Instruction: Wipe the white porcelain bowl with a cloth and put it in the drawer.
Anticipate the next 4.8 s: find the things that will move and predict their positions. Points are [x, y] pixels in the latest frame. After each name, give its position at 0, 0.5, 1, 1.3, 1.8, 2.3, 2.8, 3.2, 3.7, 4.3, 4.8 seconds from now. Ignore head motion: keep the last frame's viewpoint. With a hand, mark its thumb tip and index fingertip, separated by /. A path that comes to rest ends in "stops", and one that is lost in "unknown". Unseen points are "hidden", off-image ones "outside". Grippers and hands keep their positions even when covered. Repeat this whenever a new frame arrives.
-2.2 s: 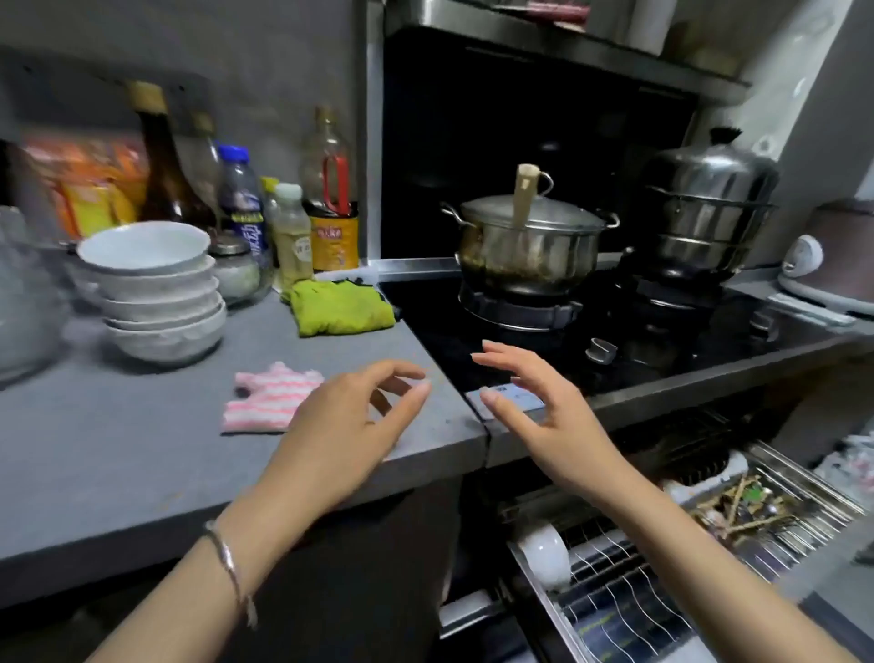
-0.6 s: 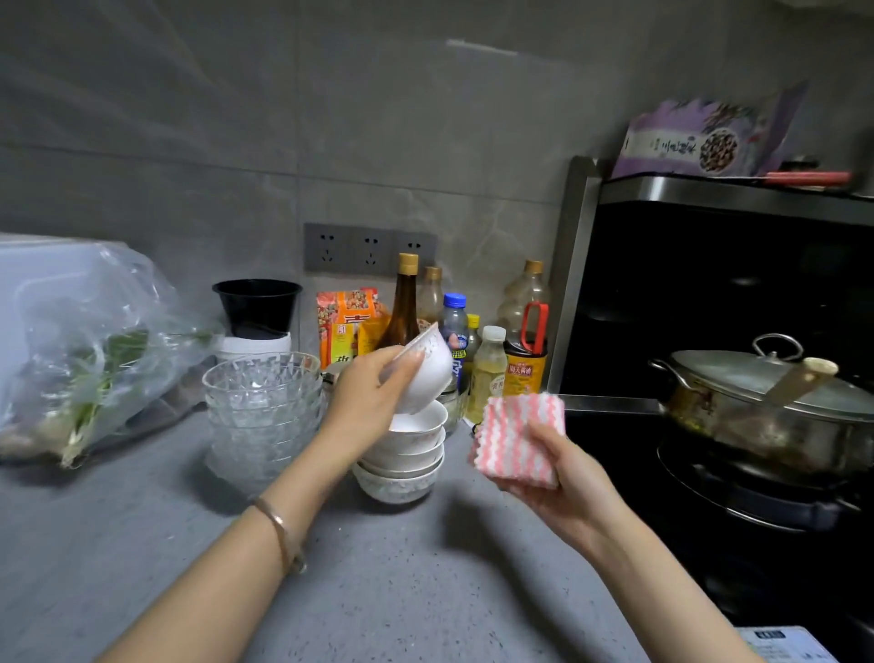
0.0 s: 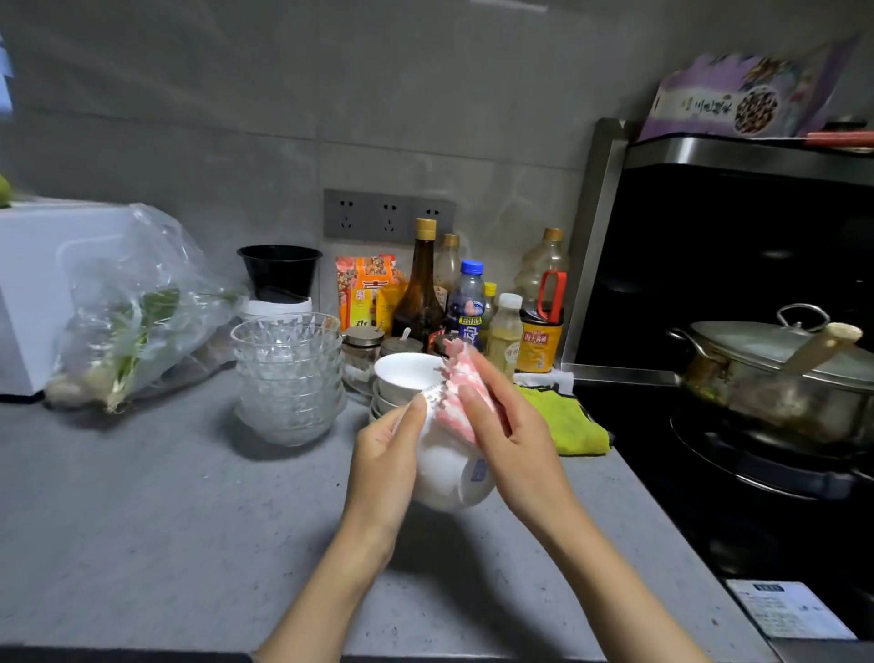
pink and white striped cloth: [457, 394] [454, 429] [469, 434] [531, 422] [454, 423] [448, 443] [511, 422] [426, 442] [422, 457] [514, 416] [404, 459]
white porcelain bowl: [451, 462] [442, 470] [458, 481] [476, 471] [440, 471] [438, 479] [462, 465] [422, 482] [427, 492] [455, 464] [411, 497]
left hand: [418, 391]/[452, 405] [389, 389]/[429, 446] [418, 382]/[444, 471] [413, 386]/[438, 448] [393, 368]/[440, 436] [394, 385]/[440, 456] [409, 373]/[445, 427] [390, 380]/[419, 458] [381, 393]/[429, 460] [385, 359]/[435, 430] [363, 381]/[409, 457]
right hand: [460, 380]/[453, 343] [460, 394]/[431, 368] [468, 388]/[426, 390] [511, 390]/[504, 374] [462, 395]/[424, 376] [454, 399]/[425, 362] [498, 368]/[464, 403] [439, 419]/[411, 376] [436, 403]/[408, 373] [514, 368]/[490, 381] [423, 416]/[396, 366]

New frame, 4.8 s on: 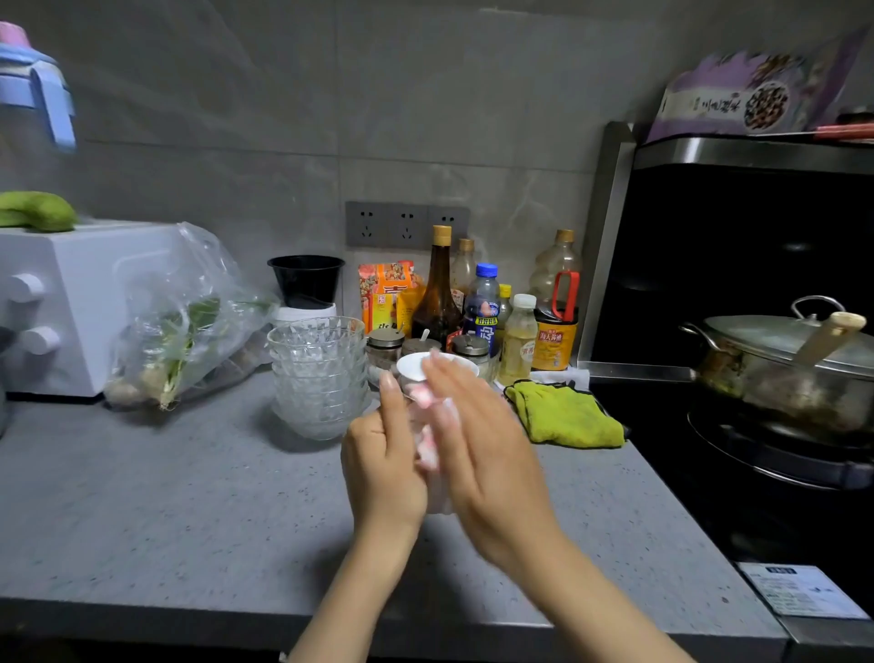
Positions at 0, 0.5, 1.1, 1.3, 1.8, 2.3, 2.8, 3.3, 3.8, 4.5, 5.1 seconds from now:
pink and white striped cloth: [426, 435] [481, 429] [461, 420] [461, 423] [415, 444] [532, 418] [469, 432] [447, 471] [479, 455] [486, 481] [463, 473]
white porcelain bowl: [433, 472] [445, 451] [451, 470] [437, 451] [447, 442] [457, 433] [451, 447] [458, 436] [461, 454] [482, 435] [463, 441]
left hand: [389, 372]/[430, 439] [381, 387]/[431, 434] [443, 369]/[436, 445] [377, 364]/[423, 426] [388, 369]/[444, 429] [370, 368]/[433, 387] [415, 408]/[455, 420] [414, 417]/[429, 400] [429, 424]/[449, 409] [460, 429]/[456, 399] [430, 435]/[441, 404]
right hand: [441, 400]/[417, 359] [463, 375]/[440, 369] [457, 364]/[476, 427] [469, 382]/[440, 351] [427, 405]/[408, 358] [523, 376]/[519, 352] [457, 372]/[441, 378] [440, 544]/[415, 447] [495, 556]/[471, 469] [462, 506]/[434, 488] [447, 500]/[419, 480]

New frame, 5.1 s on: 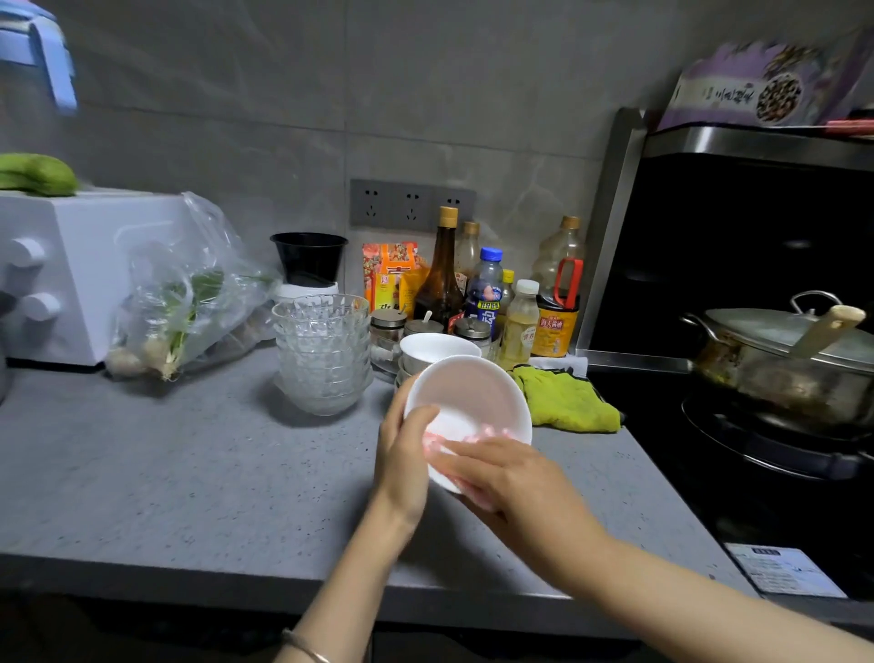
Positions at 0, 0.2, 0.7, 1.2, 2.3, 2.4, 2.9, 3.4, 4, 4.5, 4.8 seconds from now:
pink and white striped cloth: [467, 448] [474, 419] [475, 424] [480, 436] [493, 420] [495, 437] [463, 464] [521, 449] [553, 333] [462, 394] [466, 410]
white porcelain bowl: [468, 417] [454, 419] [461, 433] [470, 440] [496, 484] [489, 471] [486, 443] [474, 458] [469, 429] [451, 422] [436, 402]
left hand: [436, 410]/[447, 381] [434, 395]/[446, 377] [446, 404]/[457, 384] [457, 409]/[469, 391] [483, 405]/[513, 410] [475, 402]/[504, 414] [446, 392]/[477, 400] [461, 368]/[470, 354] [436, 343]/[468, 364] [406, 343]/[453, 347] [395, 362]/[440, 381]
right hand: [451, 474]/[424, 453] [502, 458]/[471, 438] [515, 490]/[476, 453] [507, 478]/[481, 453] [555, 480]/[487, 435] [541, 516]/[473, 464] [471, 554]/[441, 468] [463, 493]/[478, 480] [559, 303]/[541, 285] [478, 368]/[443, 320] [453, 413]/[455, 345]

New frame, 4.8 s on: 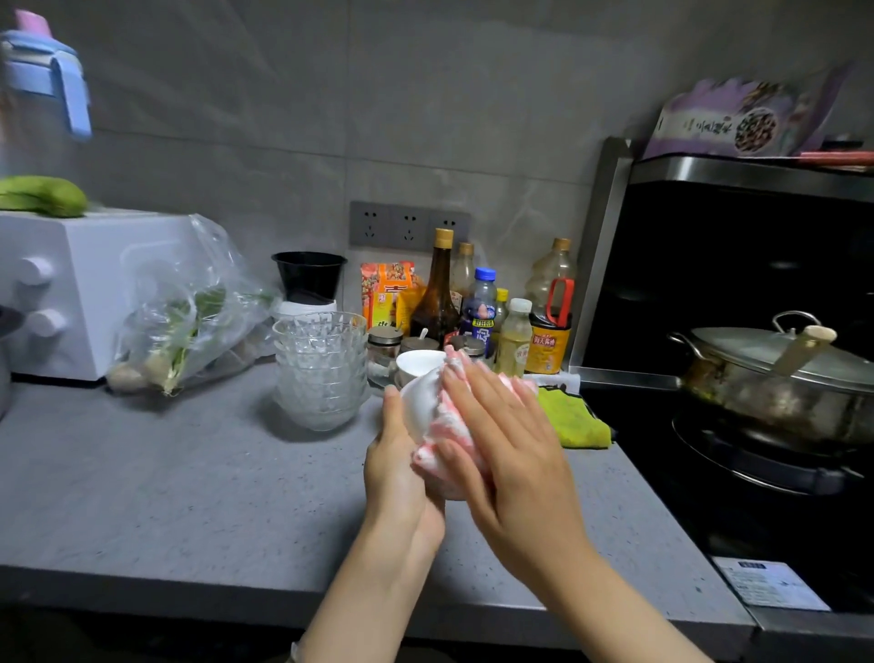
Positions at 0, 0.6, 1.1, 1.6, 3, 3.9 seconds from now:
pink and white striped cloth: [457, 424] [457, 426] [511, 428] [528, 533] hidden hidden
white porcelain bowl: [430, 417] [433, 398] [443, 443] [428, 468] outside outside
left hand: [390, 378]/[434, 396] [386, 364]/[425, 381] [391, 386]/[420, 401] [380, 407]/[411, 427] outside outside
right hand: [444, 426]/[447, 362] [448, 434]/[458, 365] [513, 401]/[507, 440] [518, 478]/[505, 467] outside outside

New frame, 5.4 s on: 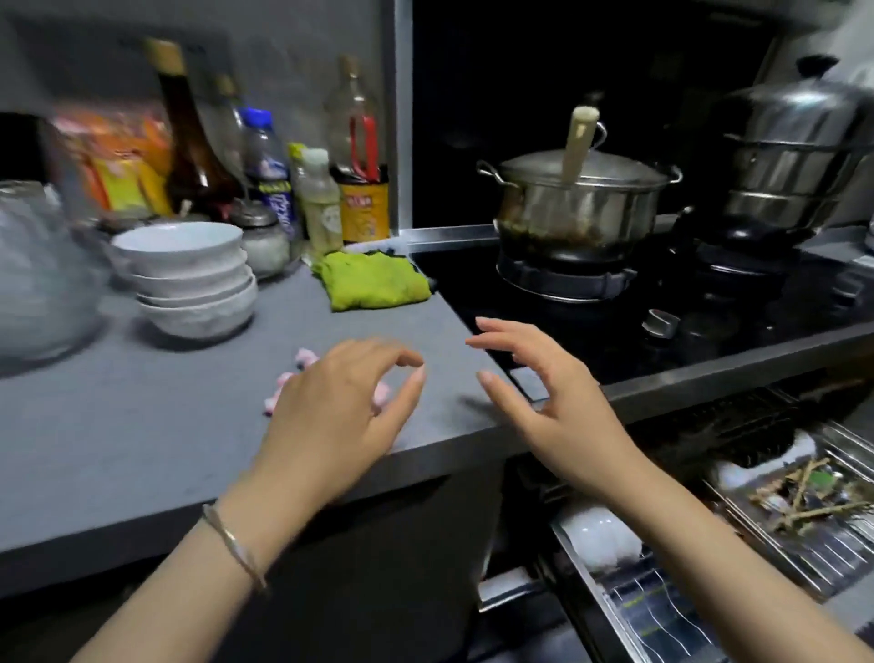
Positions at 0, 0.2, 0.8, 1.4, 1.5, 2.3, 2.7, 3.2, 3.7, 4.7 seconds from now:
pink and white striped cloth: [289, 383] [289, 383] [249, 316] [240, 254] [257, 230] outside outside [113, 235] outside [20, 170]
white porcelain bowl: [179, 250] [179, 250] [179, 250] [184, 219] [169, 199] [136, 265] [110, 315] [133, 312] [115, 323] [48, 267]
left hand: [424, 374]/[423, 371] [297, 373]/[310, 369] [160, 284]/[168, 248] [192, 228]/[191, 214] [175, 183]/[183, 200] [16, 203]/[146, 278] [10, 203]/[120, 304] outside/[83, 284] outside/[95, 311] outside/[64, 261]
right hand: [480, 374]/[464, 345] [336, 385]/[333, 339] [292, 274]/[265, 301] [288, 241]/[263, 253] [309, 215]/[283, 225] [65, 239]/[58, 188] [88, 203]/[92, 173] [166, 189]/[154, 235] [85, 159]/[130, 230] [121, 156]/[94, 173]

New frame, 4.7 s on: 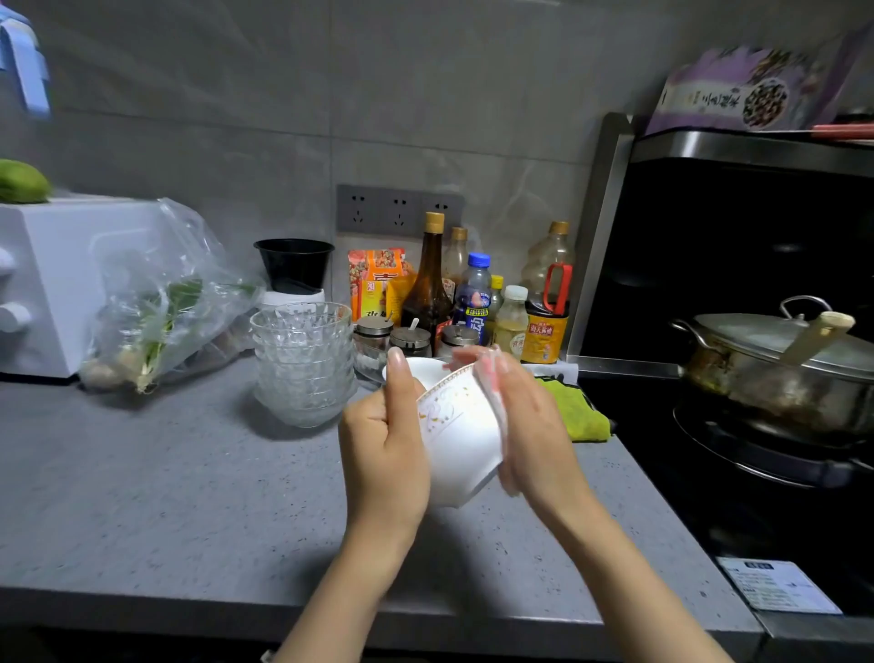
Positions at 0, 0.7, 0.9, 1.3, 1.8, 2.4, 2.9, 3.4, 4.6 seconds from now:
pink and white striped cloth: [493, 396] [498, 401] [433, 438] [427, 411] [514, 419] [497, 421] [456, 427] [520, 398] [455, 431]
white porcelain bowl: [456, 437] [467, 451] [434, 431] [447, 442] [463, 455] [452, 443] [451, 440] [461, 446] [458, 454]
left hand: [401, 364]/[458, 430] [432, 342]/[447, 429] [399, 353]/[449, 421] [418, 345]/[456, 424] [394, 375]/[448, 441] [386, 357]/[441, 427] [400, 344]/[448, 423] [379, 366]/[430, 392] [423, 352]/[473, 433]
right hand: [484, 351]/[450, 349] [494, 340]/[466, 388] [450, 408]/[431, 347] [440, 393]/[430, 336] [498, 362]/[481, 408] [502, 374]/[472, 338] [470, 386]/[458, 326] [505, 348]/[483, 409] [467, 391]/[458, 331]

